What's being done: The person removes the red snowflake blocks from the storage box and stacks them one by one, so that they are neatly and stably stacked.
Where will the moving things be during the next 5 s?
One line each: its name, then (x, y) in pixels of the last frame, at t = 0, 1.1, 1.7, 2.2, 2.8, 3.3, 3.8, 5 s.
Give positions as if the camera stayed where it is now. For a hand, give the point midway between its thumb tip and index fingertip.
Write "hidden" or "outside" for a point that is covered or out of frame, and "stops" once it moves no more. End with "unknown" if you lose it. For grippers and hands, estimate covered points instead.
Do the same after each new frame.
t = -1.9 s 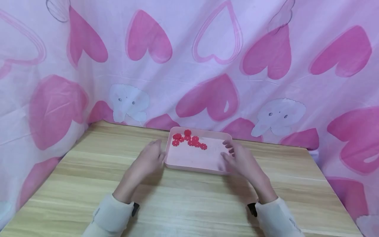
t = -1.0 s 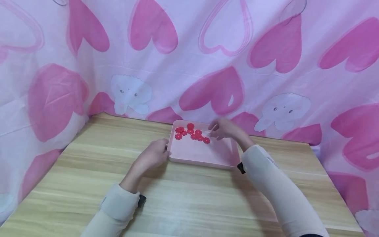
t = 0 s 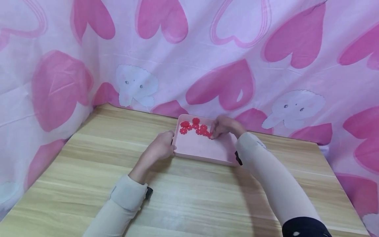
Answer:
red snowflake block: (211, 136) (229, 129) (253, 136) (260, 146) stops
right hand: (212, 136) (230, 129) (257, 136) (264, 146) (262, 147) (263, 138) (251, 128) (208, 128)

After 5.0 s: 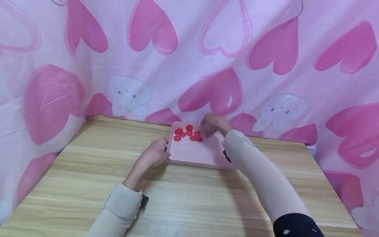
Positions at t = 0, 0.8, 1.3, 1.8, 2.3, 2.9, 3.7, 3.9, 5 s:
red snowflake block: (197, 134) (196, 135) (195, 135) (197, 136) (209, 133) (233, 132) (252, 139) (254, 144) (251, 149)
right hand: (201, 133) (195, 137) (195, 137) (197, 137) (211, 133) (236, 131) (255, 139) (257, 143) (253, 149)

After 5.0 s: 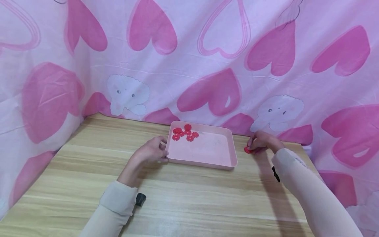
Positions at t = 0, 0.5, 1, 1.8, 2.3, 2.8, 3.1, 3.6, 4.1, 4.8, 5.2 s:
red snowflake block: (190, 138) (190, 138) (190, 138) (190, 138) (190, 138) (189, 139) (189, 138) (188, 137) (193, 137) (214, 132) (229, 131)
right hand: (250, 149) (248, 142) (240, 133) (214, 127) (198, 129) (190, 138) (189, 140) (188, 139) (193, 135) (215, 132) (231, 131)

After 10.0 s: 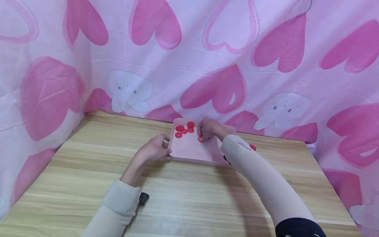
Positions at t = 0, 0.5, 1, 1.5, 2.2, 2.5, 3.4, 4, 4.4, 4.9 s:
red snowflake block: (201, 138) (203, 138) (217, 133) (235, 131) (253, 143) (252, 147) stops
right hand: (200, 139) (202, 137) (217, 132) (238, 130) (257, 145) (255, 146) (252, 144) (239, 125) (210, 122) (193, 130)

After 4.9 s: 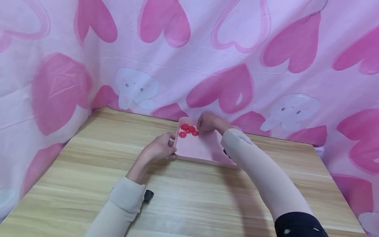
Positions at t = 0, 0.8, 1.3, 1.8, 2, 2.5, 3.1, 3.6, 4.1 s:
red snowflake block: (195, 132) (193, 133) (195, 133) (206, 130) (212, 128) (236, 127) (257, 141) (258, 146) (258, 148)
right hand: (199, 130) (194, 133) (195, 133) (207, 129) (214, 127) (238, 126) (261, 141) (262, 146) (261, 145)

